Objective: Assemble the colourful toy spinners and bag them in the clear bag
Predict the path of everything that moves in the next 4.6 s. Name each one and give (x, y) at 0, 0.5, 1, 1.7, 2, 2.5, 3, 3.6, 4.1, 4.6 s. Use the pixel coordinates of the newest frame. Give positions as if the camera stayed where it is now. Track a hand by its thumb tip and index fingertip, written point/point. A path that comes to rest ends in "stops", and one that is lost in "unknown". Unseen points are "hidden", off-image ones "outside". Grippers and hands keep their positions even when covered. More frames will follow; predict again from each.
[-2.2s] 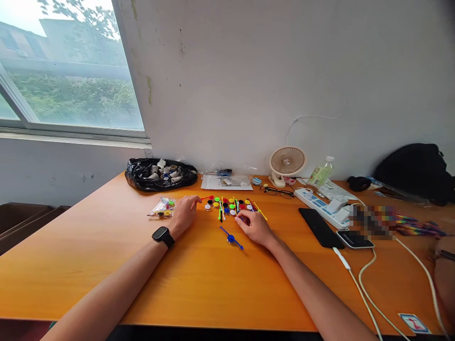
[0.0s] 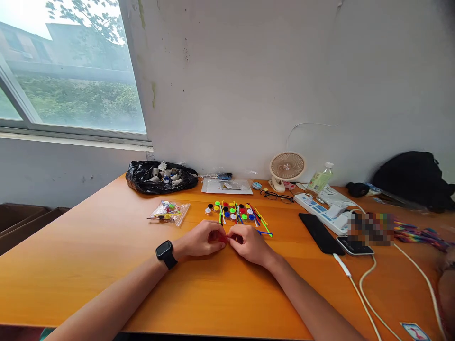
left hand: (223, 245)/(226, 243) (227, 244)/(226, 243) (228, 238)/(228, 243) (227, 240)/(226, 246) (228, 242)/(225, 244) (220, 216)/(220, 225) (211, 218)/(216, 209) (217, 223)/(224, 219) (220, 223)/(228, 218) (221, 222)/(221, 227)
right hand: (231, 239)/(229, 242) (235, 237)/(233, 240) (236, 237)/(232, 242) (230, 240)/(229, 243) (230, 239)/(230, 242) (246, 217)/(237, 224) (240, 213)/(242, 221) (231, 223)/(235, 230) (230, 225)/(234, 232) (228, 229)/(231, 235)

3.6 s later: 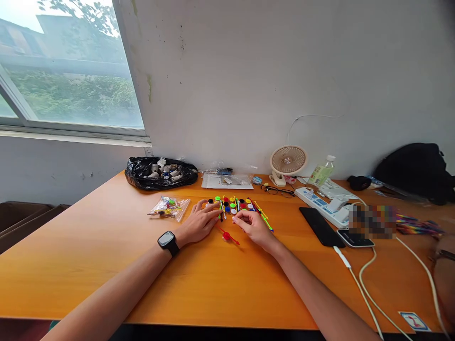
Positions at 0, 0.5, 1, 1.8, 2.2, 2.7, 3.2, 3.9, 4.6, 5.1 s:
blue toy spinner: (264, 228) (264, 228) (264, 228) (264, 228) (264, 228) (252, 222) (244, 218) (280, 237) stops
red toy spinner: (226, 236) (226, 236) (226, 236) (227, 236) hidden hidden hidden hidden (266, 229) (266, 229)
white spinner disc: (208, 206) (208, 206) (208, 206) (208, 206) (208, 206) (209, 206) (208, 205) (228, 224) (230, 237) (230, 238)
white spinner stick: hidden hidden hidden hidden hidden (236, 210) (236, 210) (237, 212) (234, 218) (232, 223)
black spinner stick: hidden hidden hidden hidden (214, 221) (220, 213) stops
left hand: (217, 218)/(225, 214) (220, 218)/(229, 213) (221, 216)/(222, 222) (222, 216)/(226, 221) (219, 212)/(224, 216) (210, 206)/(212, 205) (206, 208)/(211, 207) (229, 225)/(228, 226) (231, 242)/(234, 239) (226, 226)/(229, 225)
right hand: (231, 218)/(235, 225) (231, 220)/(234, 227) (229, 223)/(232, 230) (226, 230)/(227, 233) (225, 238)/(224, 240) (240, 225)/(246, 230) (249, 217)/(256, 226) (238, 216)/(241, 223) (230, 229)/(231, 233) (239, 218)/(242, 225)

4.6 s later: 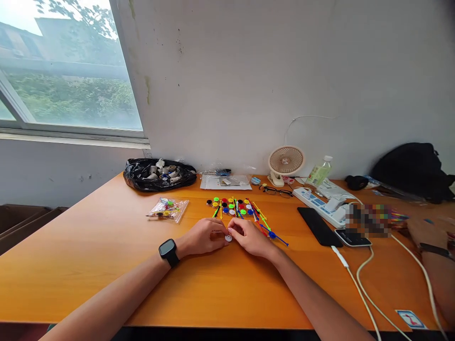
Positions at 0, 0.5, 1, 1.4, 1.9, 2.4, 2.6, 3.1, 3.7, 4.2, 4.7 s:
white spinner stick: (233, 219) (230, 223) (231, 226) (230, 229) (229, 232) (230, 236) stops
left hand: (228, 243)/(232, 239) (224, 227)/(227, 226) (224, 228)/(228, 230) (224, 231)/(229, 232) (226, 238)/(228, 239) (227, 240)/(231, 242) (229, 240)/(232, 243) (223, 244)/(224, 245) (217, 220)/(219, 218) (214, 218)/(219, 212) (219, 221)/(223, 215)
right hand: (228, 230)/(229, 234) (237, 218)/(240, 226) (234, 222)/(233, 224) (234, 225)/(231, 226) (231, 235)/(229, 232) (231, 237)/(230, 235) (232, 238)/(231, 237) (232, 238)/(234, 239) (233, 217)/(240, 230) (234, 215)/(244, 228) (231, 219)/(239, 231)

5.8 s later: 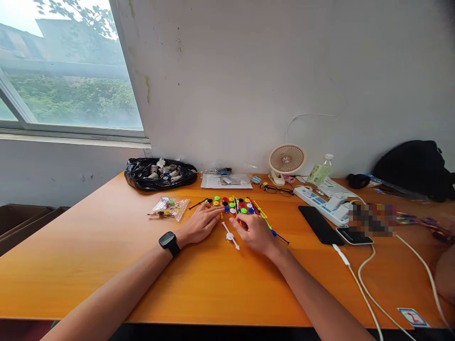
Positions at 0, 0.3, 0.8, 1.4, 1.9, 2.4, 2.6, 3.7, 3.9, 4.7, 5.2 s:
white spinner stick: (230, 236) (230, 236) (230, 236) (247, 235) (258, 228) (270, 221) stops
yellow spinner disc: (216, 203) (216, 203) (216, 203) (216, 203) (216, 203) (216, 203) (215, 204) (228, 223) (228, 224) (226, 229) (226, 229)
yellow spinner stick: hidden hidden hidden (218, 212) (215, 209) (213, 206) (212, 205) (221, 221) (223, 221) (227, 220) (229, 224)
left hand: (219, 217)/(228, 210) (221, 215)/(229, 212) (219, 214)/(226, 217) (212, 216)/(214, 218) (209, 207)/(213, 207) (207, 207)/(211, 207) (206, 208)/(210, 209) (215, 220)/(220, 224) (216, 217)/(221, 219) (220, 221)/(226, 222) (223, 228)/(231, 226)
right hand: (232, 219)/(239, 230) (231, 219)/(238, 230) (230, 222)/(236, 231) (249, 235)/(248, 236) (232, 234)/(237, 233) (220, 246)/(226, 245) (228, 230)/(234, 230) (228, 232)/(226, 222) (226, 229)/(227, 225) (229, 221)/(232, 224) (233, 223)/(233, 219)

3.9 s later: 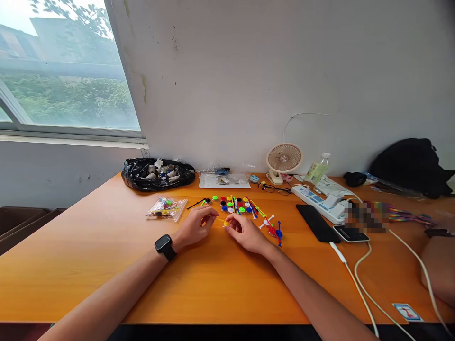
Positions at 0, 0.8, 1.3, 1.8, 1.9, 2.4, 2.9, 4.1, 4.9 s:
yellow spinner stick: (221, 221) (225, 219) (227, 224) (226, 226) (227, 227) (225, 226) (225, 227) (223, 230) (223, 230)
left hand: (215, 216)/(219, 218) (218, 220)/(224, 222) (221, 227)/(229, 225) (218, 229)/(228, 230) (218, 230)/(227, 232) (221, 236)/(225, 233) (221, 239)/(225, 234) (201, 208)/(199, 208) (197, 202)/(200, 200)
right hand: (225, 228)/(225, 225) (228, 220)/(230, 223) (231, 223)/(232, 219) (230, 227)/(230, 222) (229, 227)/(229, 222) (227, 227)/(227, 225) (228, 228)/(227, 226) (230, 212)/(231, 221) (231, 211)/(232, 221)

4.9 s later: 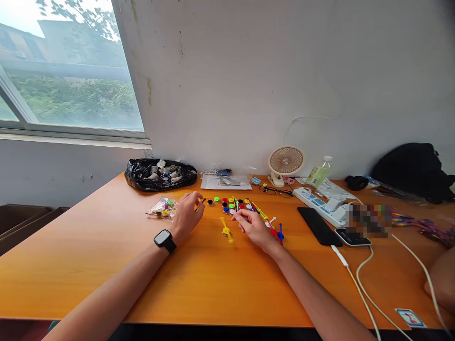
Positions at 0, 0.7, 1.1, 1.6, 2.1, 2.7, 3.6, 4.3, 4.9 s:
green spinner stick: (200, 201) (211, 199) (212, 204) (213, 200) (212, 200) (212, 201) (210, 201) (212, 201) (213, 199)
left hand: (200, 202)/(203, 200) (206, 205)/(213, 201) (206, 206)/(208, 204) (204, 205)/(209, 203) stops
right hand: (233, 212)/(234, 222) (232, 214)/(233, 224) (232, 214)/(232, 224) (231, 216)/(232, 225) (229, 218)/(230, 228) (229, 219)/(231, 229) (228, 222)/(231, 231) (228, 225)/(230, 232) (226, 230)/(227, 234)

